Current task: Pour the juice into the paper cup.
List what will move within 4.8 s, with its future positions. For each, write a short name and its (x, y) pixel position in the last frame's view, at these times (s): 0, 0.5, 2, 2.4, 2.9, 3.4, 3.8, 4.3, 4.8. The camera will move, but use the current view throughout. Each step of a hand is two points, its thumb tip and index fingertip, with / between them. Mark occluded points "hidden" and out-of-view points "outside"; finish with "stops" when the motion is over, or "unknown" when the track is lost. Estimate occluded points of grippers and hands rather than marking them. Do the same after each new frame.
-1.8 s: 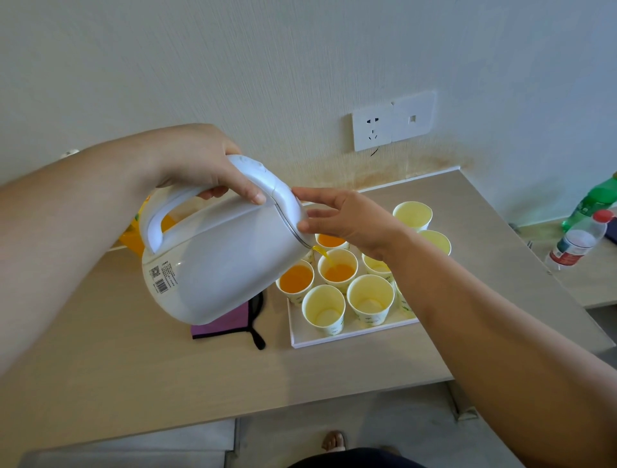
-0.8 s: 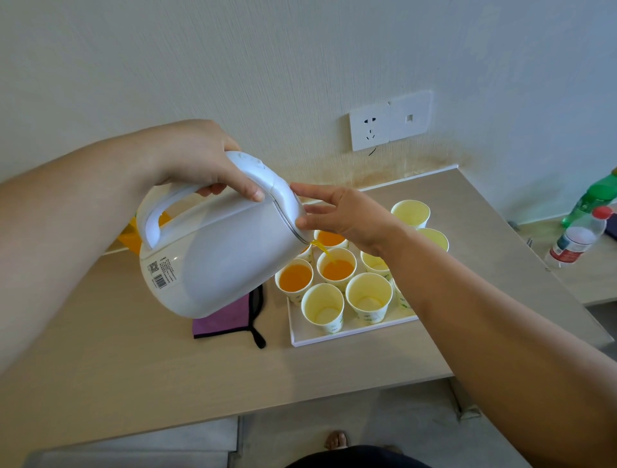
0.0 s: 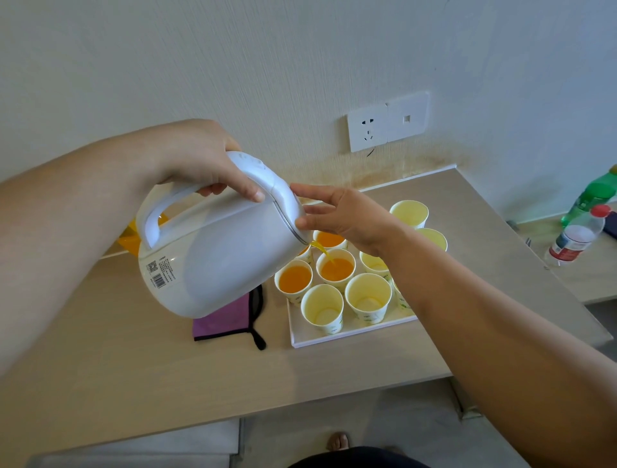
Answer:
white electric kettle: (221, 245) (223, 245) (235, 289) (228, 314) (230, 316) (227, 309) (218, 309) (211, 308) (209, 311)
left hand: (268, 197)/(234, 188) (269, 198)/(238, 190) (233, 248)/(214, 236) (256, 268)/(229, 258) (274, 265)/(247, 258) (277, 260)/(249, 252) (272, 262)/(240, 252) stops
right hand: (294, 227)/(285, 190) (297, 227)/(288, 190) (285, 245)/(277, 211) (293, 287)/(279, 252) (303, 285)/(289, 260) (304, 283)/(291, 255) (297, 284)/(286, 254) (296, 284)/(286, 253) (296, 289)/(285, 255)

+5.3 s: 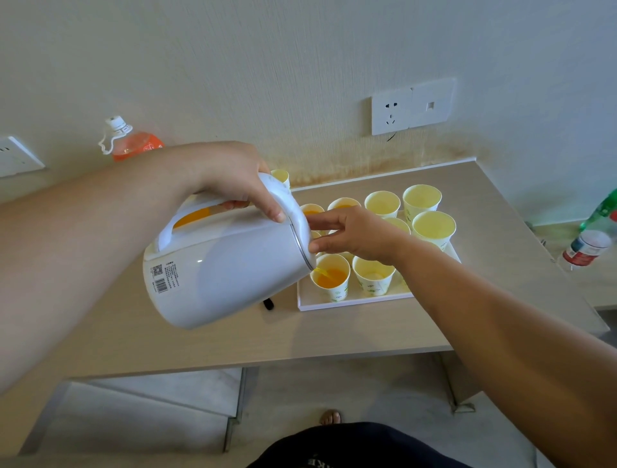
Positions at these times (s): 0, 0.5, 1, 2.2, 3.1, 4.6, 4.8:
white electric kettle: (229, 257) (229, 249) (230, 246) (229, 242) (229, 240) (264, 253) (272, 249)
left hand: (286, 219)/(259, 204) (290, 210)/(260, 197) (291, 209)/(260, 193) (293, 206)/(264, 192) (298, 204)/(269, 190) (292, 203)/(267, 198) (309, 197)/(282, 192)
right hand: (307, 249)/(302, 220) (312, 241)/(300, 214) (310, 238)/(301, 211) (311, 238)/(303, 208) (312, 240)/(303, 207) (328, 222)/(316, 200) (338, 219)/(324, 192)

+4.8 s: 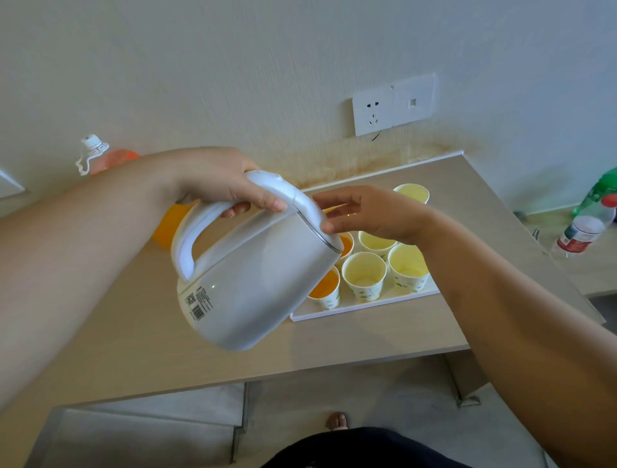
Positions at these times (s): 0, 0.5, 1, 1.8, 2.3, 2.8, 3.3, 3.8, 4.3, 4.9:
white electric kettle: (254, 265) (279, 253) (287, 246) (284, 242) (283, 240) (283, 240) (283, 238) (288, 239) (293, 239) (294, 243)
left hand: (286, 210)/(258, 207) (337, 199)/(311, 194) (357, 202)/(329, 191) (361, 201)/(335, 189) (364, 202)/(336, 187) (364, 201)/(337, 188) (368, 199)/(340, 186) (374, 200)/(346, 186) (378, 199)/(351, 185) (370, 200)/(342, 190)
right hand: (320, 229)/(305, 202) (359, 234)/(343, 207) (367, 240)/(355, 212) (370, 239)/(356, 215) (372, 241)/(354, 216) (372, 240)/(354, 214) (372, 240)/(354, 215) (374, 240)/(357, 217) (374, 243)/(360, 217) (375, 241)/(358, 212)

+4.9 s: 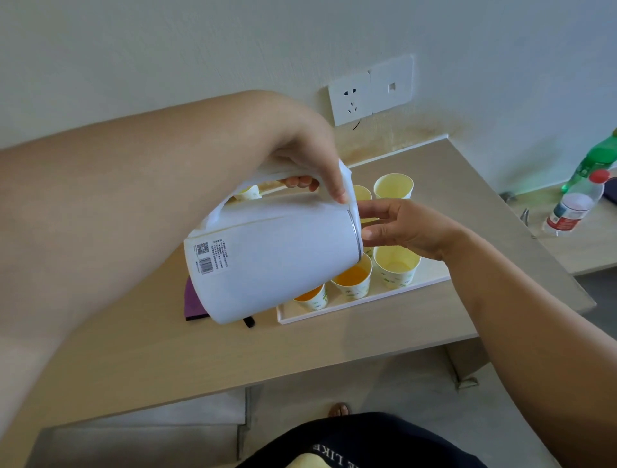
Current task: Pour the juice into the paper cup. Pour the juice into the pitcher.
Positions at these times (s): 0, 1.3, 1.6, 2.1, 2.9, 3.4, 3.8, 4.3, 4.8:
white electric kettle: (274, 247) (168, 215) (186, 211) (189, 228) (184, 234) (187, 238) stops
large orange juice bottle: (166, 254) (166, 254) (166, 254) (166, 254) (166, 254) (166, 254) outside outside outside
white bottle cap: (52, 150) (52, 150) (52, 150) (52, 150) (52, 150) (52, 150) (52, 150) (36, 165) outside
left hand: (347, 198)/(317, 189) (116, 220)/(101, 202) (140, 219)/(125, 202) (138, 235)/(131, 214) (137, 218)/(143, 200) (90, 201)/(85, 185) (105, 184)/(84, 181) (89, 197)/(57, 193) (59, 282)/outside
right hand: (356, 240)/(338, 211) (104, 252)/(100, 246) (139, 233)/(137, 226) (143, 215)/(183, 199) (174, 175)/(190, 191) (144, 159)/(162, 152) (40, 155)/(52, 141) (18, 168)/(36, 152) outside

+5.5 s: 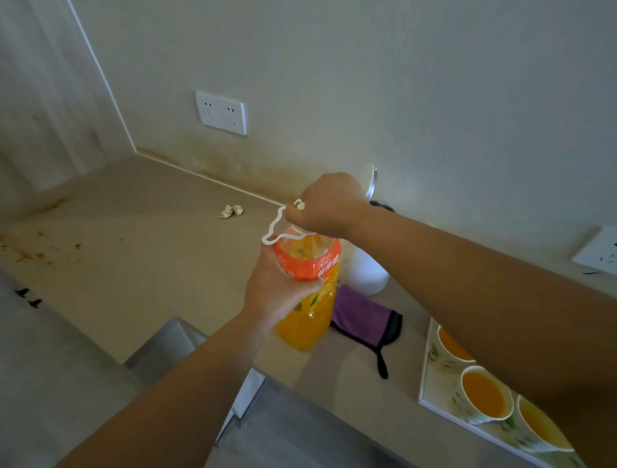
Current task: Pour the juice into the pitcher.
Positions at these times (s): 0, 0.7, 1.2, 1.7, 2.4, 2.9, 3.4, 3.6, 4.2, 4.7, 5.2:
large orange juice bottle: (308, 280) (306, 280) (305, 280) (308, 280) (307, 280) (307, 279) (307, 275) (306, 275) (303, 289) (301, 272) (413, 228)
white bottle cap: (301, 206) (304, 208) (305, 209) (306, 210) (305, 208) (304, 195) (349, 334) (341, 350) stops
left hand: (326, 284)/(296, 239) (324, 287)/(288, 238) (324, 285)/(286, 239) (325, 285)/(284, 237) (325, 284)/(283, 237) (325, 284)/(283, 237) (322, 289)/(285, 235) (320, 289)/(284, 233) (292, 298)/(291, 238) (284, 268)/(295, 219) (395, 193)/(366, 136)
right hand: (285, 198)/(322, 212) (286, 205)/(323, 211) (275, 211)/(319, 206) (299, 222)/(303, 204) (310, 218)/(290, 205) (290, 198)/(295, 188) (341, 343)/(351, 333) (336, 356)/(338, 344) (300, 327)/(312, 272) (297, 304)/(321, 247) (417, 260)/(434, 191)

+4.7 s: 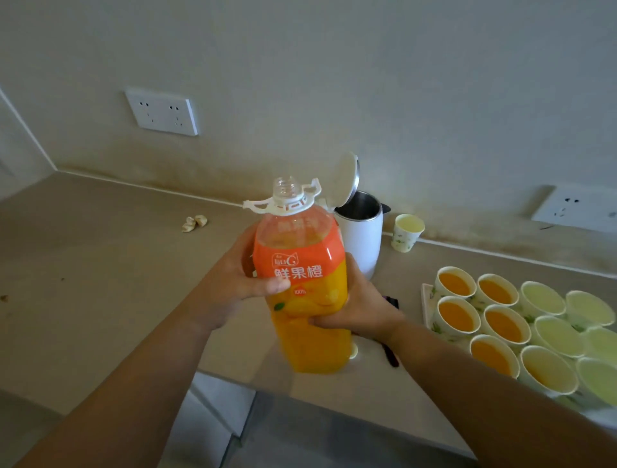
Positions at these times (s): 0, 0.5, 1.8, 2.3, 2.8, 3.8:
large orange juice bottle: (304, 282) (421, 216) (467, 218) (461, 220) stops
left hand: (297, 286)/(289, 227) (410, 186)/(358, 127) (449, 206)/(388, 205) (437, 207)/(384, 210) (428, 207)/(384, 212) (426, 208)/(388, 213)
right hand: (309, 318)/(319, 251) (424, 248)/(426, 175) (465, 236)/(443, 187) (460, 236)/(436, 192) stops

